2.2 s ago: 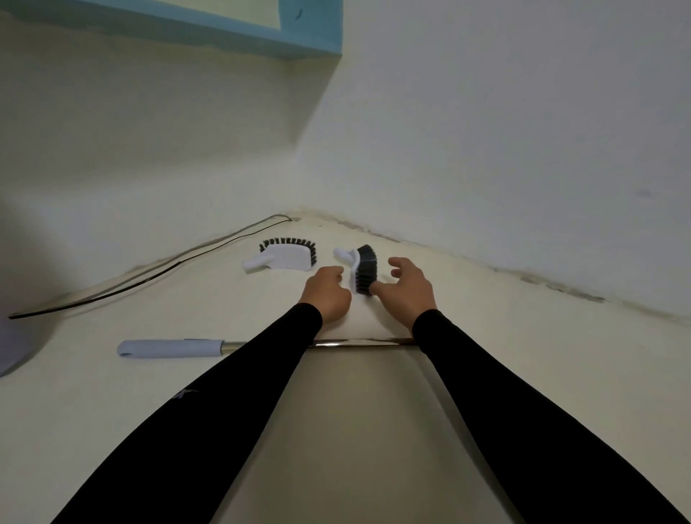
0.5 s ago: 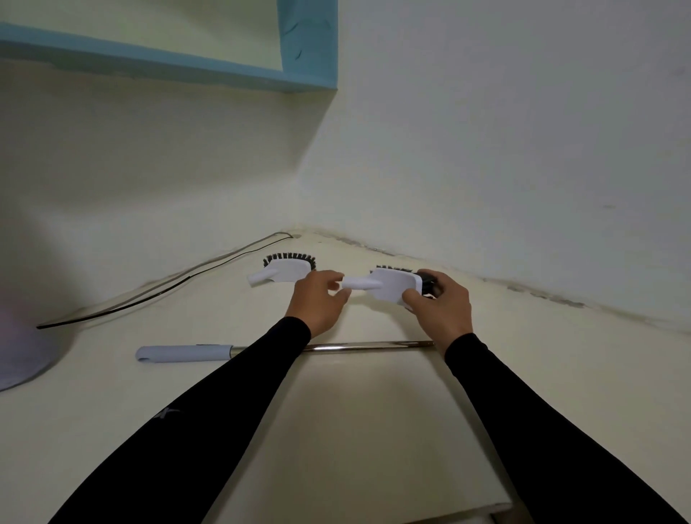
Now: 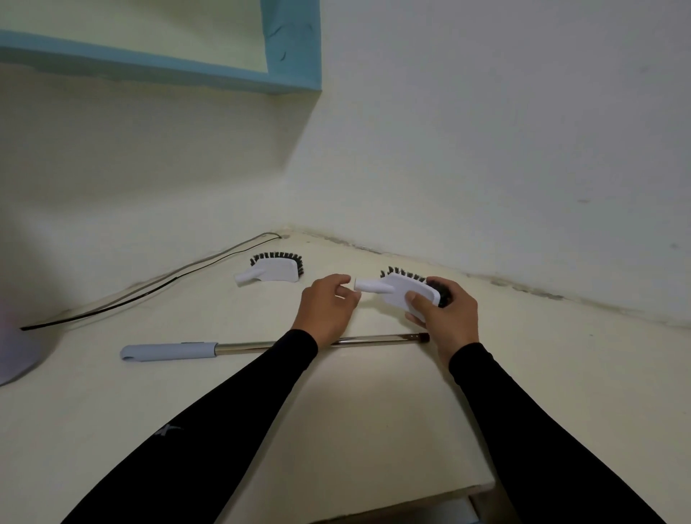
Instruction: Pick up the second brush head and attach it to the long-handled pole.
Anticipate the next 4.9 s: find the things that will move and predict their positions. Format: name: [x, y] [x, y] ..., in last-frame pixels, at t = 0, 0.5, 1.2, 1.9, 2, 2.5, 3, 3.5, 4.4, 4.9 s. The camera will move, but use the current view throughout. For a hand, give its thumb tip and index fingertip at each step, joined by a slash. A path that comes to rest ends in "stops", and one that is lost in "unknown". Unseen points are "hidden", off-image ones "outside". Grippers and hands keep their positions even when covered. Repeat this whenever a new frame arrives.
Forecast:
white brush head with black bristles: [406, 287] [414, 285] [413, 289] [395, 302] [394, 303] [389, 290] [386, 289] [385, 293] stops
metal pole with pale blue grip: [270, 346] [281, 344] [212, 339] [190, 341] [191, 341] [194, 330] [191, 332] [190, 335] stops
left hand: [355, 292]/[350, 280] [384, 338]/[377, 335] [320, 317]/[322, 318] [297, 317]/[302, 317] [297, 316]/[303, 316] [296, 310]/[300, 305] [292, 313]/[296, 309] [291, 319]/[296, 313] [292, 322]/[296, 314] [297, 322]/[301, 308]
right hand: [410, 298]/[422, 285] [416, 293]/[428, 280] [414, 295]/[425, 282] [397, 310]/[408, 289] [396, 309]/[407, 288] [391, 296]/[400, 280] [390, 296]/[397, 281] stops

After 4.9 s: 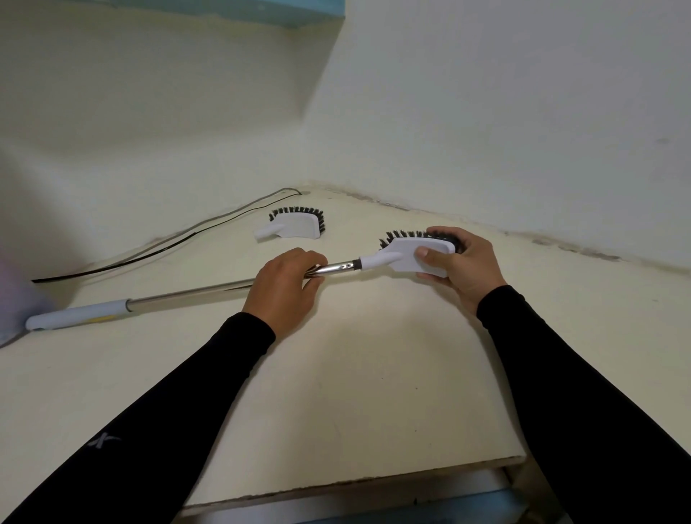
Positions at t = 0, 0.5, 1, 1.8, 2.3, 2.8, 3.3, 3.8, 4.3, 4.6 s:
metal pole with pale blue grip: [204, 291] [202, 293] [196, 296] [198, 289] [197, 293] [207, 280] stops
left hand: [319, 277]/[324, 263] [325, 276]/[328, 275] [353, 281]/[346, 258] [347, 267]/[341, 246] [327, 255]/[295, 282] [325, 251]/[293, 276] [331, 270]/[309, 273] [327, 264]/[329, 255] [324, 274]/[319, 275] [328, 273]/[328, 263]

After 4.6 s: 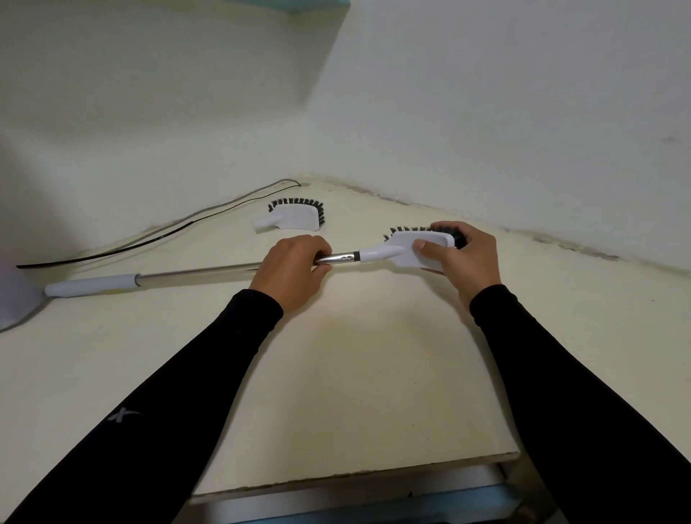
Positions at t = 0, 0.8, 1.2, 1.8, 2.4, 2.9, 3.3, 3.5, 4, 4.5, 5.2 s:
left hand: [327, 265]/[328, 256] [320, 262]/[314, 267] [324, 266]/[322, 255] [313, 262]/[300, 275] [325, 266]/[325, 246] [320, 262]/[314, 272] [318, 265]/[313, 266] [319, 264]/[318, 258] [304, 267]/[308, 270] [299, 266]/[305, 272] [311, 263]/[313, 273]

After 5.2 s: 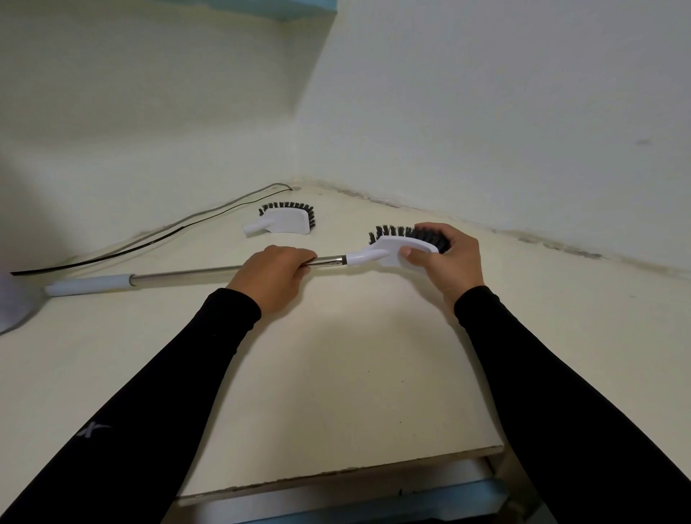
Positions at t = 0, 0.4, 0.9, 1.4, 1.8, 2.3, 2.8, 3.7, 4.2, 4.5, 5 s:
left hand: [301, 266]/[303, 276] [302, 269]/[306, 269] [304, 263]/[308, 261] [305, 263]/[296, 274] [303, 265]/[302, 261] [313, 265]/[311, 248] [301, 264]/[287, 276] [305, 274]/[302, 263] [292, 263]/[283, 276] [294, 268]/[292, 274] [295, 270]/[299, 264]

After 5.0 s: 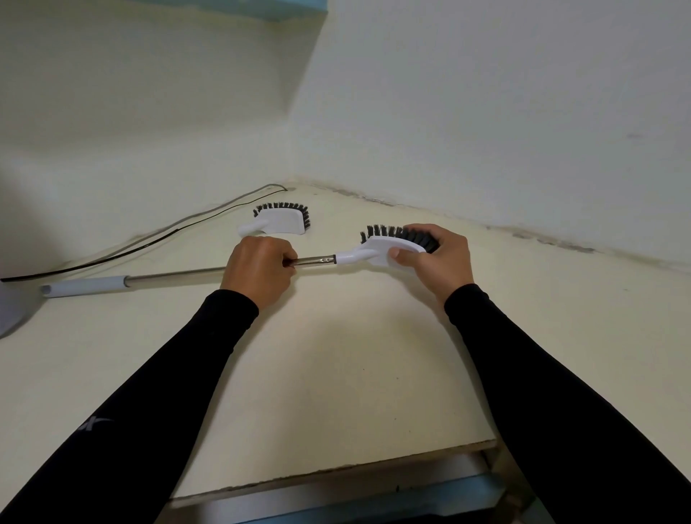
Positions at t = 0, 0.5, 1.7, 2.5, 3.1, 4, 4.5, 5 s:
left hand: [290, 270]/[293, 265] [290, 269]/[291, 279] [299, 265]/[306, 255] [295, 266]/[301, 262] [300, 263]/[298, 264] [302, 261]/[299, 261] [297, 261]/[292, 275] [298, 263]/[295, 269]

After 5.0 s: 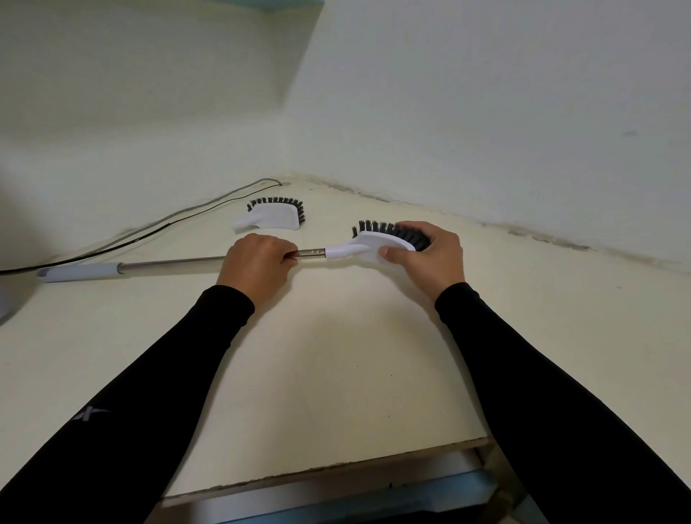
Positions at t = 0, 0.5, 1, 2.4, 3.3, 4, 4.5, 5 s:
left hand: [292, 258]/[288, 265] [293, 263]/[294, 257] [292, 256]/[289, 268] [291, 258]/[287, 268] [299, 258]/[293, 258] [311, 248]/[295, 262] [316, 239]/[296, 262] [318, 266]/[298, 267]

